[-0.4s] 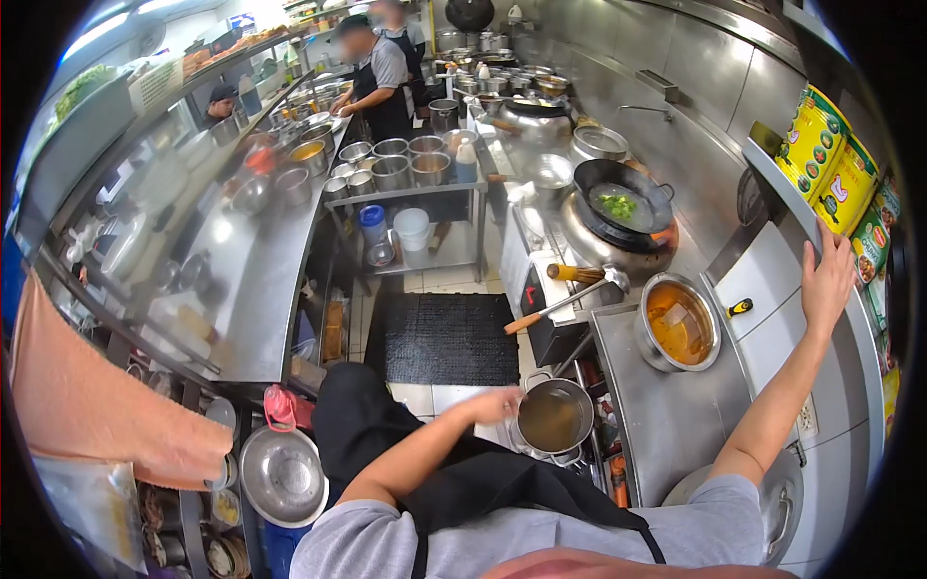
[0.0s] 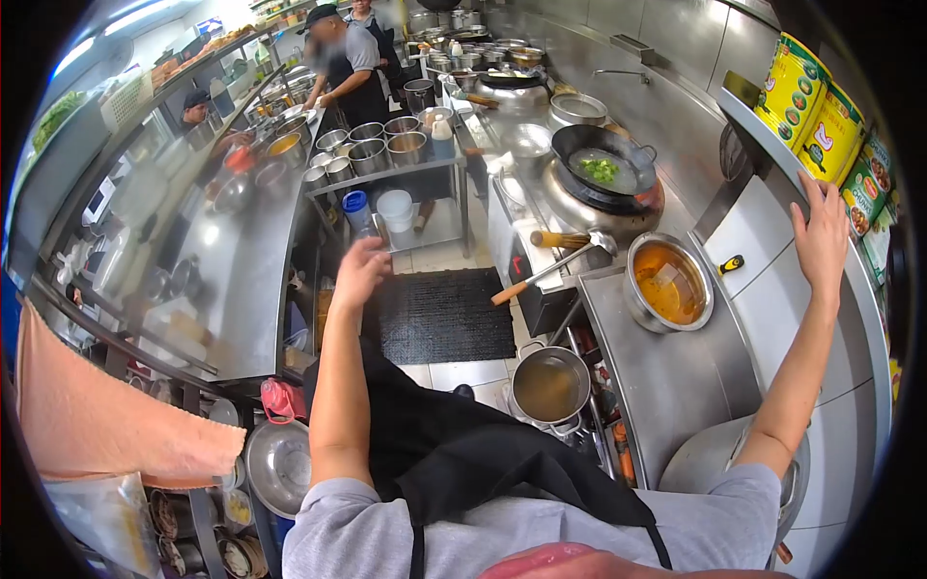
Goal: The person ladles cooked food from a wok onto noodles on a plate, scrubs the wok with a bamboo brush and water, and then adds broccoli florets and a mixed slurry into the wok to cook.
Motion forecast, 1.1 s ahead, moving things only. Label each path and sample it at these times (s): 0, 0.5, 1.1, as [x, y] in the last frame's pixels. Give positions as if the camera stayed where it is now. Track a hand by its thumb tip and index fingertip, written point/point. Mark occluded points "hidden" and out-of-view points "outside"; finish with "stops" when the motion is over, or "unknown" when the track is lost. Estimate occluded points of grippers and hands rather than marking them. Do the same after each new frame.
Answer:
left hand: [387, 261]/[385, 246] [512, 434]/[523, 423] [496, 404]/[505, 388]

